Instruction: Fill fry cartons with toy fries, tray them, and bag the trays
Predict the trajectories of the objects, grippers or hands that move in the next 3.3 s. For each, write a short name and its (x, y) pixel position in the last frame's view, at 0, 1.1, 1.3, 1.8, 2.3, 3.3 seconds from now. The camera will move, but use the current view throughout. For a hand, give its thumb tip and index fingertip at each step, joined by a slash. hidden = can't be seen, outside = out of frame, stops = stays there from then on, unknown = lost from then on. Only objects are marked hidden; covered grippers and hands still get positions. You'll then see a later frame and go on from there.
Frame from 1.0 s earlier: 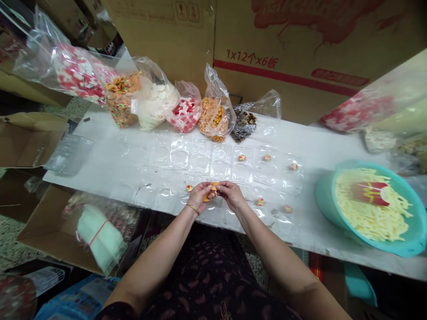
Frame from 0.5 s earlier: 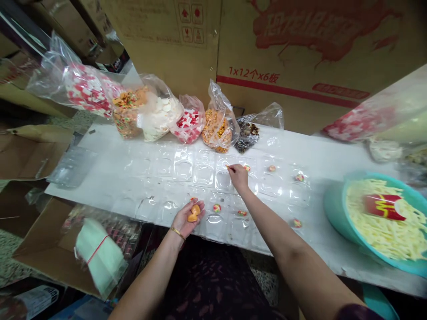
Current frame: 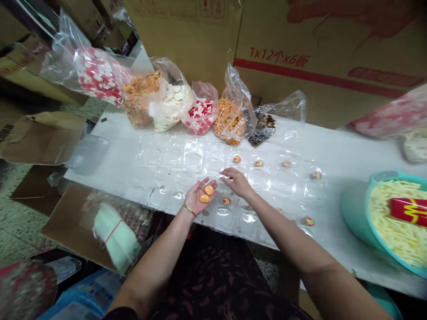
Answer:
small orange toy food piece: (209, 190) (180, 178) (176, 177) (177, 176) (177, 178) (177, 187)
small orange toy food piece: (204, 198) (161, 214) (162, 214) (168, 211) (168, 211) (175, 212)
left hand: (200, 181)/(207, 179) (153, 199)/(160, 197) (157, 199)/(162, 197) (165, 196)/(169, 195) (166, 195)/(169, 194) (165, 197)/(178, 196)
right hand: (223, 177)/(218, 174) (179, 181)/(176, 182) (182, 177)/(177, 176) (180, 176)/(178, 177) (182, 178)/(182, 179) (174, 216)/(169, 216)

